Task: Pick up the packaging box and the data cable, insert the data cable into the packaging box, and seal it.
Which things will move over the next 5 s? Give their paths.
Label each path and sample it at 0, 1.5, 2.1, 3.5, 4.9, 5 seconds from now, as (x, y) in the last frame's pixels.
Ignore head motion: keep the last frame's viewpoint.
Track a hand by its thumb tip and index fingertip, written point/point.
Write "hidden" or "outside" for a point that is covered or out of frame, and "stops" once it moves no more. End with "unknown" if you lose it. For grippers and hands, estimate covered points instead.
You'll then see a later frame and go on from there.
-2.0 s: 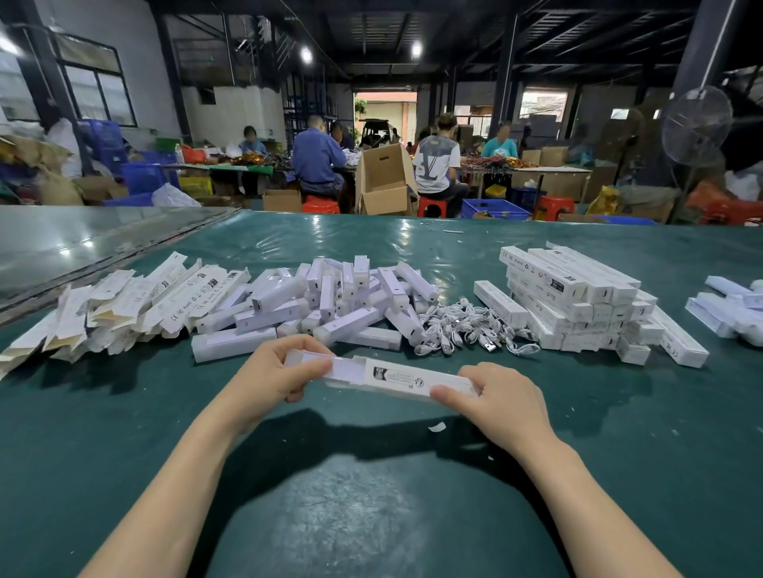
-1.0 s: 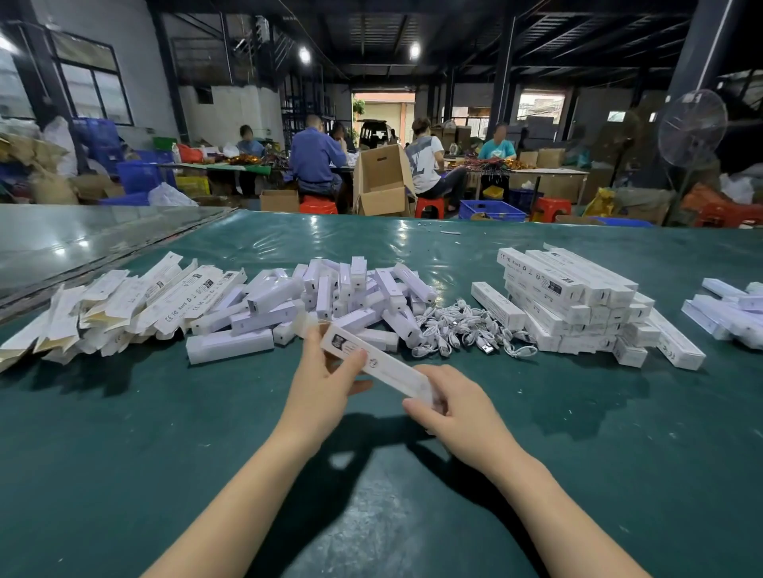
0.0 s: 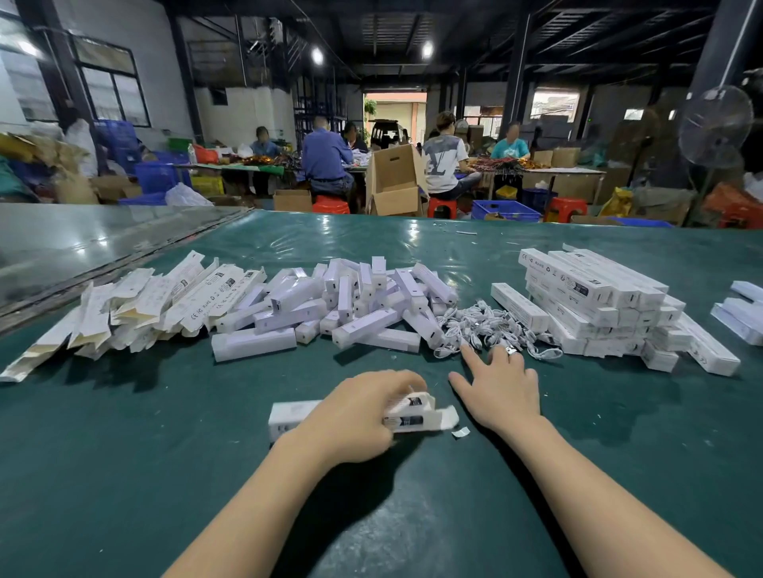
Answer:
coiled white data cable: hidden (486, 388) (467, 393) (442, 403) hidden hidden
left hand: (384, 417)/(427, 384) (403, 400)/(433, 379) (394, 399)/(445, 393) (415, 406)/(437, 362) (410, 408)/(423, 378) (409, 408)/(425, 377)
right hand: (453, 365)/(461, 337) (486, 380)/(483, 376) (459, 391)/(469, 393) (442, 416)/(429, 398) (442, 413)/(434, 403) (448, 411)/(436, 407)

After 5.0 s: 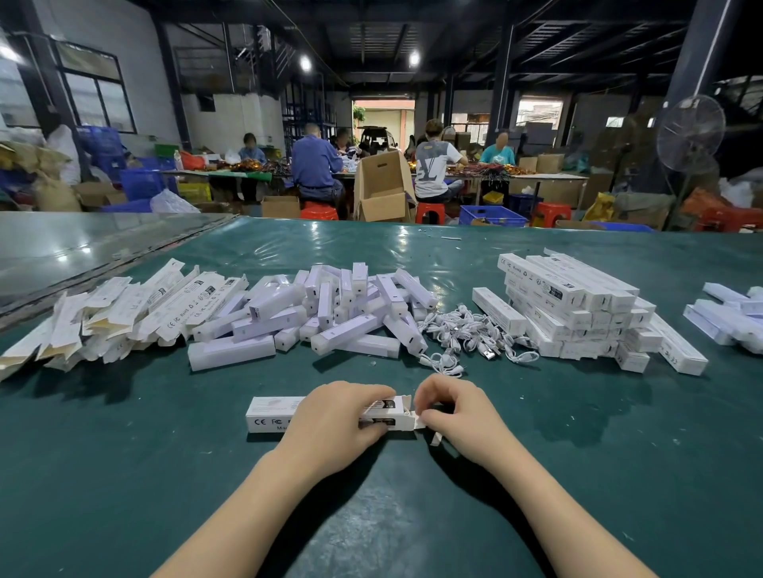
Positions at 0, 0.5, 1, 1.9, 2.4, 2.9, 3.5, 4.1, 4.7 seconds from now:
white printed packaging box: (330, 415) (327, 414) (340, 412) (363, 405) (371, 390) (368, 385) (377, 381) (444, 391) (402, 349)
left hand: (386, 414)/(401, 382) (385, 414)/(401, 388) (385, 412)/(402, 384) (383, 407)/(353, 390) (377, 392)/(358, 369) (371, 384)/(357, 351) (375, 383)/(363, 356) (435, 441)/(439, 391) (427, 444)/(430, 385)
right hand: (425, 416)/(411, 413) (414, 422)/(392, 417) (412, 415)/(406, 382) (426, 398)/(427, 406) (434, 394)/(426, 383) (431, 371)/(426, 360) (434, 368)/(440, 374) (457, 359)/(482, 340) (418, 383)/(422, 347)

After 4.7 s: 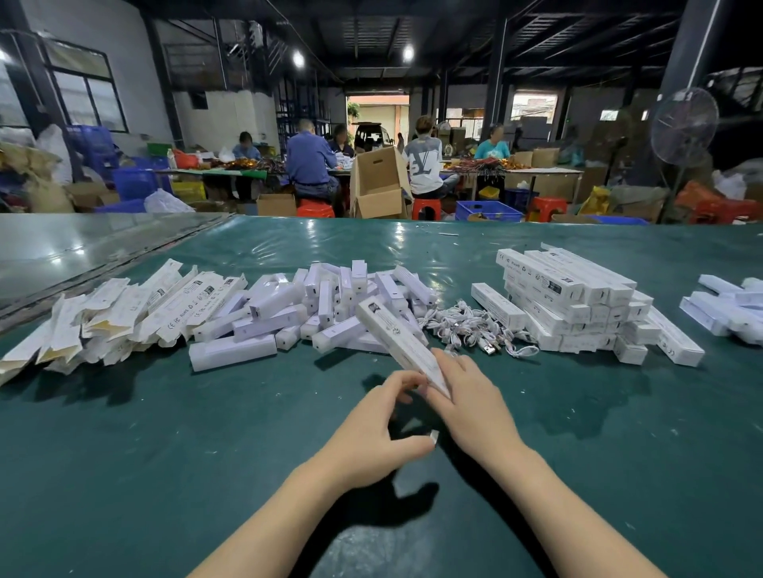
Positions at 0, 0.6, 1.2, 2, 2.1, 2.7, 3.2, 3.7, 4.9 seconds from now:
white printed packaging box: (405, 346) (595, 235) (608, 263) stops
white printed packaging box: hidden (186, 302) (186, 302) (186, 302) (180, 305) (206, 281) (482, 350) (495, 352) (472, 352)
left hand: (433, 439)/(434, 381) (419, 416)/(422, 378) (419, 413)/(425, 389) (211, 333)/(153, 325) (206, 334)/(148, 336) (205, 317)/(197, 295) (442, 397)/(442, 367) (413, 388)/(400, 375) (423, 388)/(418, 373)
right hand: (421, 379)/(425, 343) (606, 258)/(605, 246) (525, 316)/(515, 300) (461, 374)/(448, 373) (460, 374)/(448, 372) (466, 366)/(452, 365) (442, 351)/(442, 355) (453, 340)/(447, 345) (442, 339)/(423, 345)

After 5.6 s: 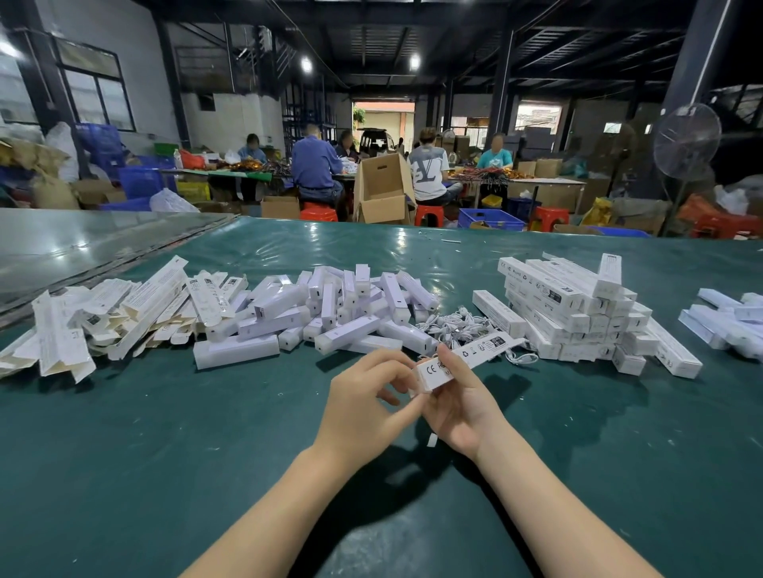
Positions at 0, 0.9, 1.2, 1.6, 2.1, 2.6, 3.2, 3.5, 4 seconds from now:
white printed packaging box: (467, 359) (508, 370) (513, 367) (476, 344) (361, 389) (339, 406) (356, 385) (351, 390) (362, 399)
white light bar: (408, 336) (408, 336) (408, 336) (408, 336) (408, 336) (417, 350) (422, 355) (470, 346) (469, 344)
left hand: (423, 392)/(419, 391) (459, 431)/(443, 349) (454, 430)/(448, 353) (422, 397)/(417, 321) (341, 372)/(360, 342) (385, 397)/(380, 369) (370, 358)/(379, 347) (373, 360)/(377, 348) (394, 371)/(390, 344)
right hand: (429, 347)/(411, 355) (465, 336)/(453, 348) (446, 340)/(443, 347) (409, 342)/(399, 353) (419, 361)/(411, 338) (423, 361)/(427, 364) (426, 381)/(429, 380) (432, 363)/(437, 353) (436, 367)/(436, 356)

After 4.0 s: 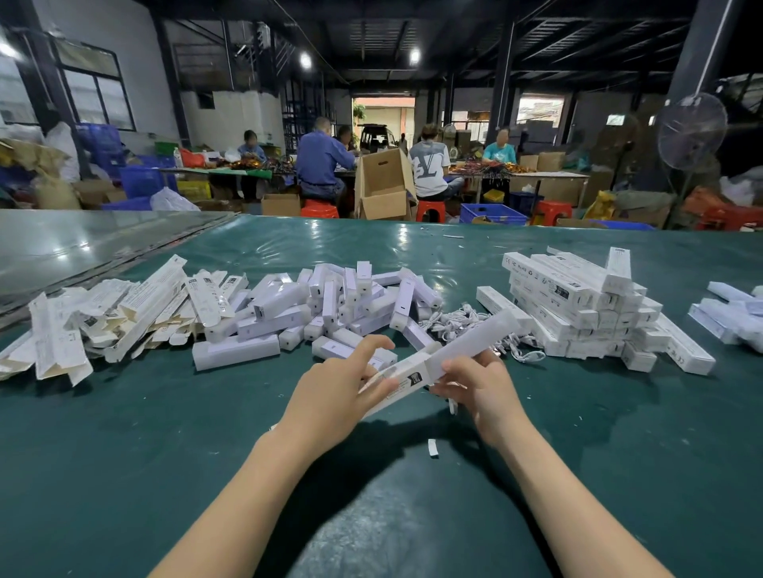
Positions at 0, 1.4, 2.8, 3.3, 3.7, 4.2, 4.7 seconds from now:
white printed packaging box: (364, 399) (362, 387) (315, 413) stops
coiled white data cable: (453, 402) hidden (427, 421) (424, 407) (408, 402) hidden hidden
left hand: (397, 371)/(392, 343) (381, 356)/(382, 351) (374, 403)/(394, 361) (368, 408)/(400, 403) (366, 412)/(398, 407) (381, 411)/(397, 381) (386, 412)/(396, 380)
right hand: (439, 366)/(439, 354) (395, 365)/(400, 371) (412, 430)/(420, 423) (423, 409)/(428, 396) (399, 409)/(402, 399) (406, 408)/(395, 405) (401, 413)/(400, 409)

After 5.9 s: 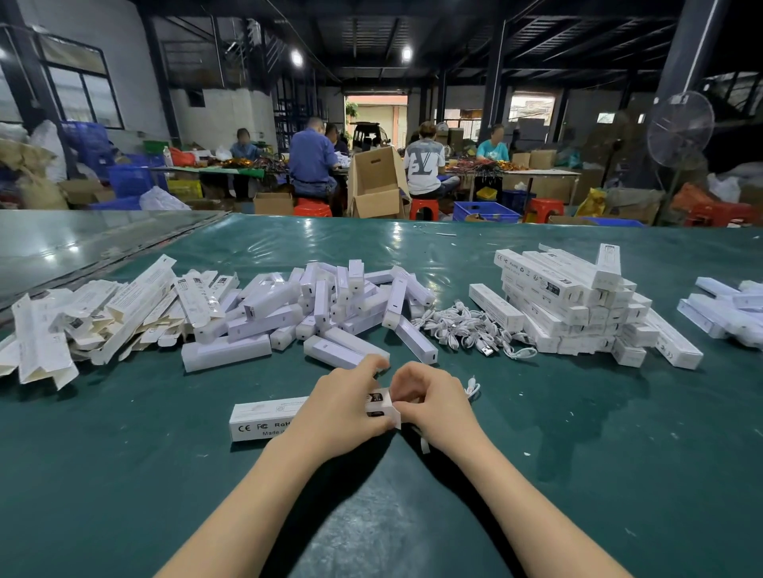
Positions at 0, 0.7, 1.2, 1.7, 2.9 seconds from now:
white printed packaging box: (310, 416) (301, 403) (308, 397) stops
left hand: (397, 411)/(394, 358) (386, 390)/(378, 385) (391, 408)/(390, 376) (391, 414)/(389, 375) (382, 375)/(385, 353)
right hand: (400, 410)/(389, 394) (403, 390)/(399, 371) (386, 407)/(389, 391) (381, 403)/(390, 391) (388, 370)/(384, 362)

